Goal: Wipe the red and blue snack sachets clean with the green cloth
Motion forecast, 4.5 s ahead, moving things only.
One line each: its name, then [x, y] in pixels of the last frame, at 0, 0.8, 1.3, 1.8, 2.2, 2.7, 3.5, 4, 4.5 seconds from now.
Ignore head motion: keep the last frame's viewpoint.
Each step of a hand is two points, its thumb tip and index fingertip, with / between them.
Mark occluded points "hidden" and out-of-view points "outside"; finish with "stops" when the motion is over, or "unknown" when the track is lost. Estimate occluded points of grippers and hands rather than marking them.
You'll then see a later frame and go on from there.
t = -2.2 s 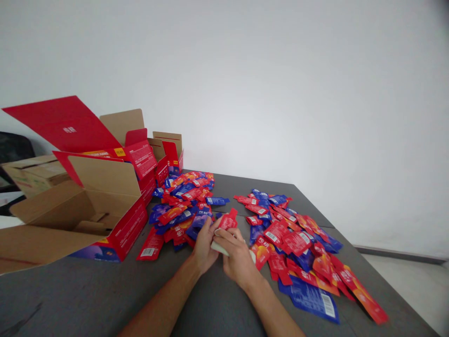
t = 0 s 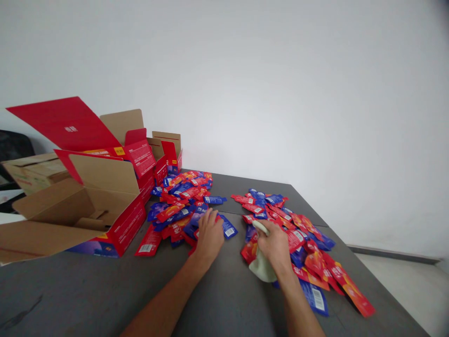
pale green cloth: [261, 262] [251, 255] [240, 254] [239, 250] [229, 239] [238, 253] [236, 254] [230, 261] [256, 262]
red snack sachet: [250, 249] [231, 227] [232, 227] [233, 231] [236, 217] [229, 220] [230, 237] [220, 220] hidden
left hand: [268, 229]/[273, 226] [279, 237]/[283, 226] [278, 249]/[284, 221] [279, 255]/[287, 225] [269, 249]/[279, 217] [270, 225]/[269, 213] [273, 221]/[284, 228] [260, 215]/[269, 214] [285, 243]/[289, 229]
right hand: [311, 232]/[305, 224] [299, 226]/[293, 220] [289, 232]/[281, 221] [293, 233]/[283, 222] [279, 245]/[264, 239] [288, 235]/[281, 227] [288, 238]/[278, 226] [275, 254]/[259, 251] [305, 238]/[296, 232]

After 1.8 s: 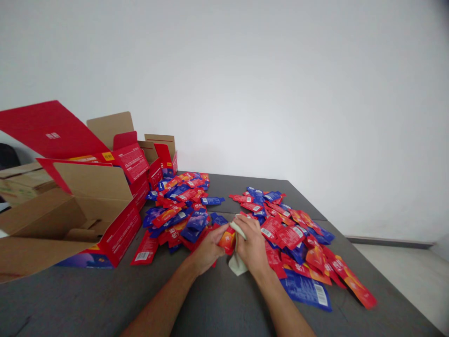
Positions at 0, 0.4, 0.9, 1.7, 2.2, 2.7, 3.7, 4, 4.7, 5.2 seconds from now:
pale green cloth: [237, 256] [226, 245] [235, 259] [234, 260] [228, 268] [256, 266] [253, 270] [265, 266] [260, 259] [232, 239]
red snack sachet: [228, 238] [230, 222] [223, 226] [227, 244] [214, 227] hidden hidden hidden hidden hidden
blue snack sachet: [252, 237] [252, 237] [252, 237] [252, 237] [252, 237] [252, 237] [252, 237] [252, 237] [241, 234] [231, 239]
red snack sachet: hidden hidden hidden hidden [209, 257] [197, 254] [178, 246] [183, 238] stops
left hand: [278, 258]/[285, 226] [268, 252]/[277, 218] [268, 227]/[267, 215] [271, 223]/[282, 229] [257, 217]/[267, 216] [285, 245]/[288, 230] [259, 232]/[259, 228] [287, 232]/[285, 235] [290, 245]/[291, 238] [272, 223]/[286, 219]
right hand: [292, 234]/[281, 224] [278, 248]/[263, 242] [287, 236]/[279, 228] [288, 239]/[276, 228] [274, 257]/[258, 255] [305, 238]/[295, 232] [301, 241]/[292, 234] [316, 237]/[309, 228] [308, 232]/[302, 226] [286, 242]/[272, 233]

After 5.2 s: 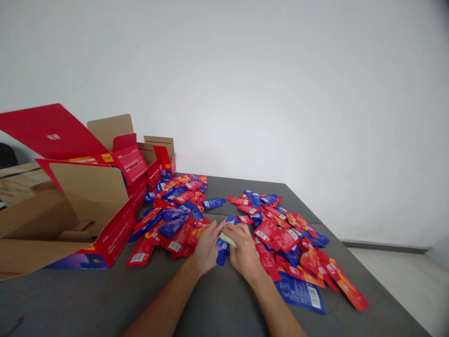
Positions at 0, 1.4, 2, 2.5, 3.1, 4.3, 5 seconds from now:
pale green cloth: [227, 241] [238, 256] [228, 261] [238, 253] [218, 254] [239, 269] [253, 258]
blue snack sachet: [225, 240] [222, 231] [217, 228] [226, 242] [223, 228] [190, 233] [190, 233]
left hand: [267, 225]/[281, 222] [273, 243]/[271, 219] [268, 226]/[268, 222] [274, 231]/[282, 225] [269, 226]/[274, 218] [264, 232]/[266, 226] [293, 235]/[293, 230]
right hand: [281, 245]/[267, 235] [293, 232]/[289, 224] [277, 243]/[268, 237] [291, 234]/[282, 225] [271, 257]/[254, 253] [292, 240]/[284, 233] [304, 234]/[300, 228]

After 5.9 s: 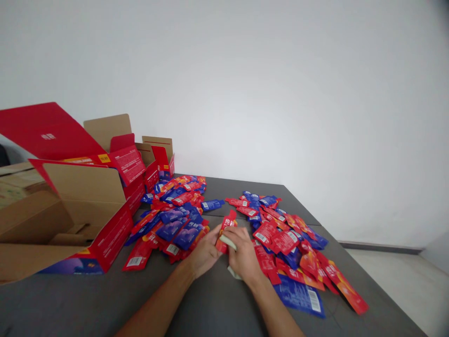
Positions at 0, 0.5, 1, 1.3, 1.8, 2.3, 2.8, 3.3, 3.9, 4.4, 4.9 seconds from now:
pale green cloth: [230, 253] [237, 253] [223, 248] [232, 262] [222, 267] [232, 259] [215, 259] [241, 270] [271, 275] [287, 279] [253, 270]
red snack sachet: [226, 232] [228, 245] [222, 228] [218, 230] [216, 231] [225, 242] [220, 230] [201, 223] [196, 230] stops
red snack sachet: hidden hidden hidden hidden hidden hidden hidden hidden hidden [269, 239] [239, 247]
left hand: [268, 260]/[281, 229] [276, 265]/[288, 237] [269, 235]/[271, 229] [267, 234]/[265, 221] [262, 227]/[267, 227] [271, 235]/[278, 238] [263, 232]/[276, 234] [252, 233]/[254, 219] [311, 241]/[313, 230] [333, 265]/[332, 242] [292, 271]/[298, 255]
right hand: [280, 246]/[268, 237] [290, 238]/[282, 227] [276, 250]/[263, 243] [286, 238]/[282, 231] [271, 249]/[262, 241] [285, 239]/[278, 229] [267, 264]/[250, 260] [293, 244]/[283, 236] [330, 246]/[324, 239] [347, 253]/[342, 245] [307, 236]/[302, 228]

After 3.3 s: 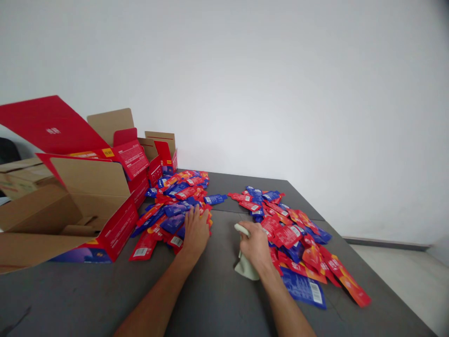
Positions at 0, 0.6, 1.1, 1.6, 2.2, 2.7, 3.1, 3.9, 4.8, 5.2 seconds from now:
pale green cloth: [245, 261] [274, 267] [289, 270] [256, 261] [243, 261] [228, 263] [236, 255] [235, 261] [234, 261] [233, 265]
red snack sachet: hidden hidden [274, 233] [242, 240] [232, 232] [229, 224] [227, 238] [228, 235] [226, 242] [220, 226]
left hand: [255, 226]/[256, 213] [314, 235]/[315, 224] [335, 258]/[334, 236] [294, 263]/[300, 248] [285, 247]/[281, 221] [267, 218]/[276, 228] [277, 224]/[286, 228] [277, 235]/[281, 224] [274, 222]/[287, 223] [268, 218]/[272, 211]
right hand: [295, 237]/[286, 229] [333, 239]/[327, 232] [350, 246]/[344, 239] [310, 229]/[304, 222] [289, 232]/[284, 225] [275, 241]/[268, 232] [289, 234]/[281, 225] [285, 236]/[278, 230] [287, 238]/[277, 229] [280, 243]/[270, 240]

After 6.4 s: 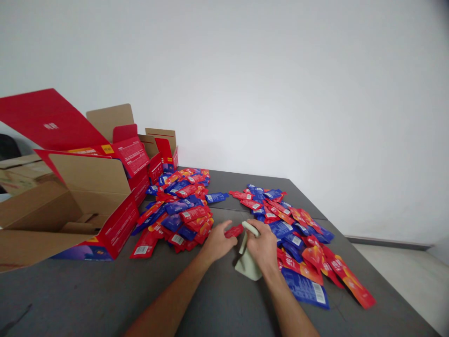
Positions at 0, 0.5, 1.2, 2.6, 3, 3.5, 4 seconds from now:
pale green cloth: [248, 259] [237, 259] [233, 257] [241, 251] [237, 258] [234, 258] [258, 261]
red snack sachet: [234, 231] [232, 233] [229, 225] [229, 236] [228, 231] [202, 205] [192, 213]
left hand: [283, 242]/[281, 225] [280, 223]/[289, 221] [277, 224]/[279, 221] [278, 226]/[285, 226] [276, 227]/[282, 222] [255, 213]/[254, 197] [265, 223]/[270, 218]
right hand: [300, 232]/[296, 226] [286, 240]/[275, 232] [284, 241]/[273, 233] [296, 233]/[287, 223] [286, 239]/[274, 232] [285, 241]/[274, 234] [306, 232]/[301, 227]

